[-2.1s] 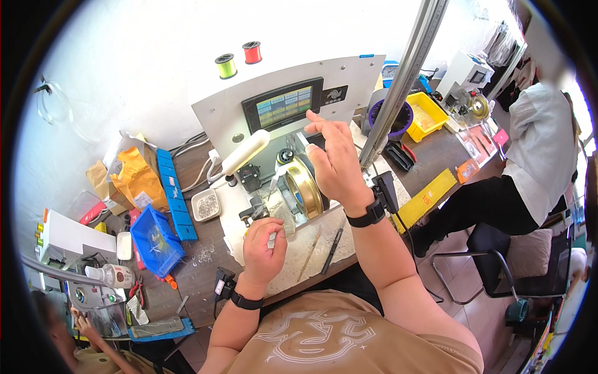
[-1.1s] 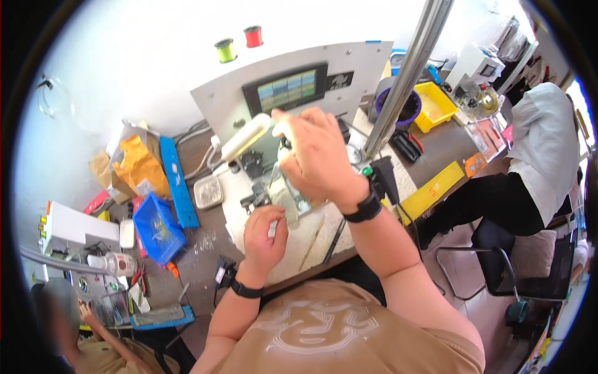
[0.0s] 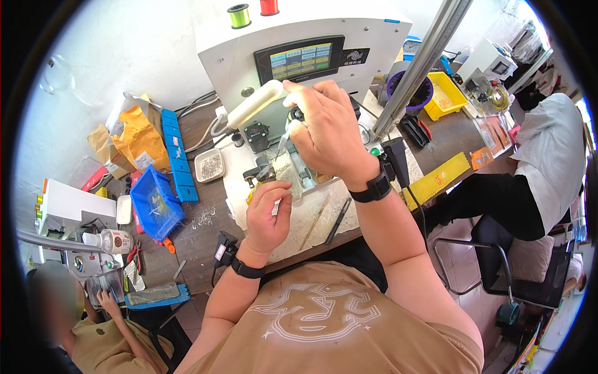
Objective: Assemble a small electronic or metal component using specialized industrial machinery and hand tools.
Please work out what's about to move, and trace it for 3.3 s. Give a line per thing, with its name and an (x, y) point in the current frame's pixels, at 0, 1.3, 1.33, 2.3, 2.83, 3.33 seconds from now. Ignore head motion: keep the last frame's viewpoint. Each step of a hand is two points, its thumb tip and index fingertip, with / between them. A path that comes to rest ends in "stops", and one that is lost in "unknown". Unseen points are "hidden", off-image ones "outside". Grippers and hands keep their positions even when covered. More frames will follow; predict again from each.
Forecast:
right hand: (300, 121)/(291, 98) (302, 116)/(296, 81) (302, 115)/(296, 80) (319, 98)/(317, 72) (321, 96)/(318, 78) (322, 96)/(318, 80)

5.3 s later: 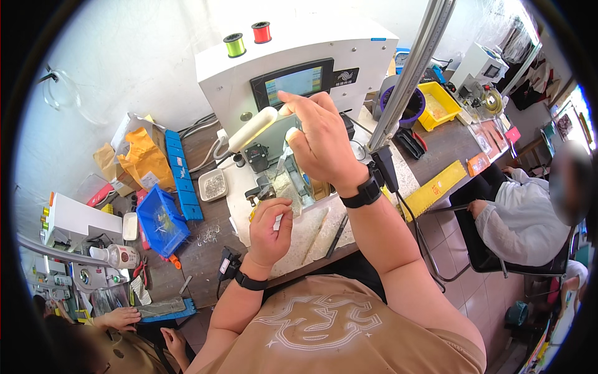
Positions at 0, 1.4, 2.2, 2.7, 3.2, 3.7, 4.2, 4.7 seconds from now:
right hand: (297, 130)/(286, 98) (306, 125)/(298, 98) (314, 121)/(307, 103) (303, 126)/(293, 101) (301, 126)/(291, 104) (315, 119)/(308, 106) (317, 118)/(313, 103) (315, 119)/(315, 93)

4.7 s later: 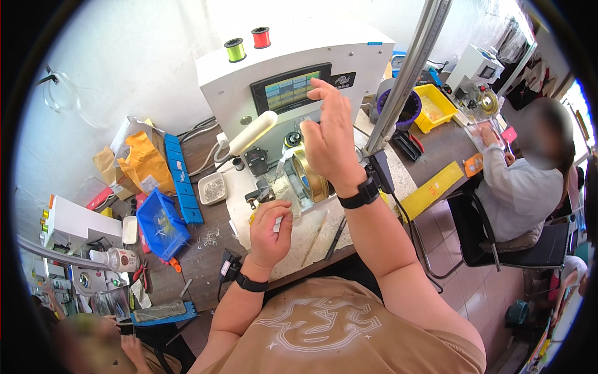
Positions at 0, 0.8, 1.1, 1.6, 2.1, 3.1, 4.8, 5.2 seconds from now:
left hand: (288, 213)/(288, 211) (299, 207)/(298, 204) (299, 207)/(297, 204) (297, 210)/(295, 208) (294, 211)/(293, 208) (287, 212)/(286, 211) unknown
right hand: (313, 122)/(314, 96) (359, 130)/(362, 120) (350, 197)/(350, 196) (344, 241)/(340, 236) (348, 241)/(339, 234) (396, 118)/(409, 110) (356, 213)/(362, 200) (357, 211)/(361, 200)

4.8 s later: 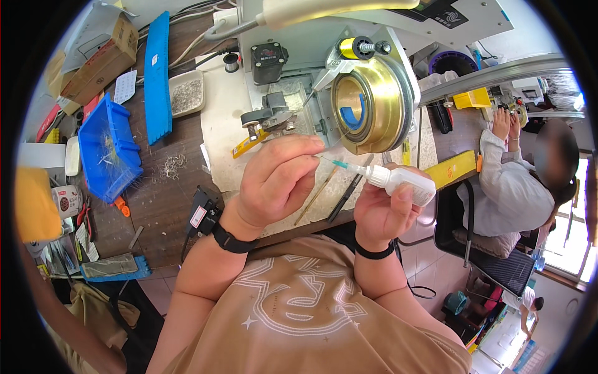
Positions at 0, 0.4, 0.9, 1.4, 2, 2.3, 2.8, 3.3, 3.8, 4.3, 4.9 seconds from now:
black utility knife: (348, 194) (348, 194) (348, 194) (348, 194) (348, 194) (348, 194) (348, 194) (352, 195) (407, 215) (390, 208) (371, 201)
white needle-tip glue bottle: (400, 182) (400, 183) (401, 183) (507, 154) (467, 84) (455, 76) (456, 76) (458, 75) stops
right hand: (405, 189)/(410, 170) (407, 188)/(409, 170) (408, 186)/(409, 170) (505, 148)/(499, 146) (461, 88)/(460, 78) (453, 79)/(455, 84) (386, 166)/(384, 161) (354, 210)/(350, 201) (385, 222)/(409, 199) (363, 207)/(385, 188) (341, 193)/(358, 176)

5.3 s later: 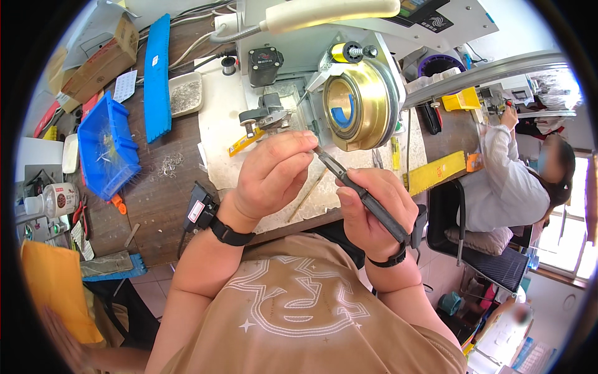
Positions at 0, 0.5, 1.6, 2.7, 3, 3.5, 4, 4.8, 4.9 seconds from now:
black utility knife: (364, 196) (358, 194) (349, 183) (356, 185) stops
small gold hook with thin line: (313, 149) (313, 149) (317, 154) (323, 146) hidden hidden hidden (377, 205) (367, 199)
right hand: (336, 187)/(351, 172) (334, 186)/(347, 172) (347, 195)/(340, 180) (336, 157)/(336, 143) (384, 104)/(379, 93) (380, 102)/(379, 98) (384, 161)/(388, 158) (381, 209)/(386, 206) (375, 202)/(379, 192)

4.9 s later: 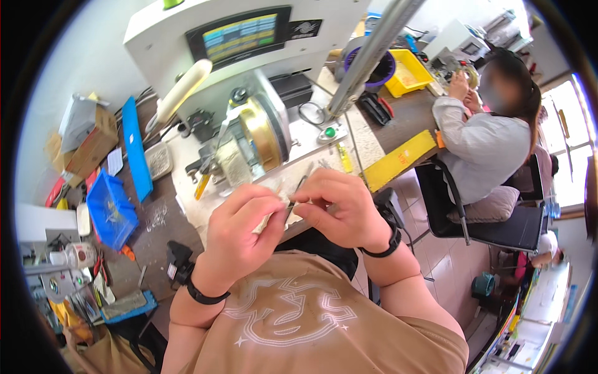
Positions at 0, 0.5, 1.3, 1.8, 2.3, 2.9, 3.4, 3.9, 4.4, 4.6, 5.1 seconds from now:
small gold hook with thin line: (290, 205) hidden hidden hidden hidden (281, 250) (282, 251) (282, 273) (280, 273) (280, 271) hidden
left hand: (282, 212)/(280, 207) (270, 217)/(267, 218) (253, 270)/(255, 266) (249, 264)/(251, 259) (227, 227)/(227, 232) (264, 243)/(264, 248) (277, 264)/(269, 255) (272, 270)/(273, 265) (272, 267)/(269, 261) (273, 267)/(270, 262) (278, 238)/(264, 214)
right hand: (302, 206)/(301, 196) (345, 102)/(337, 111) unknown

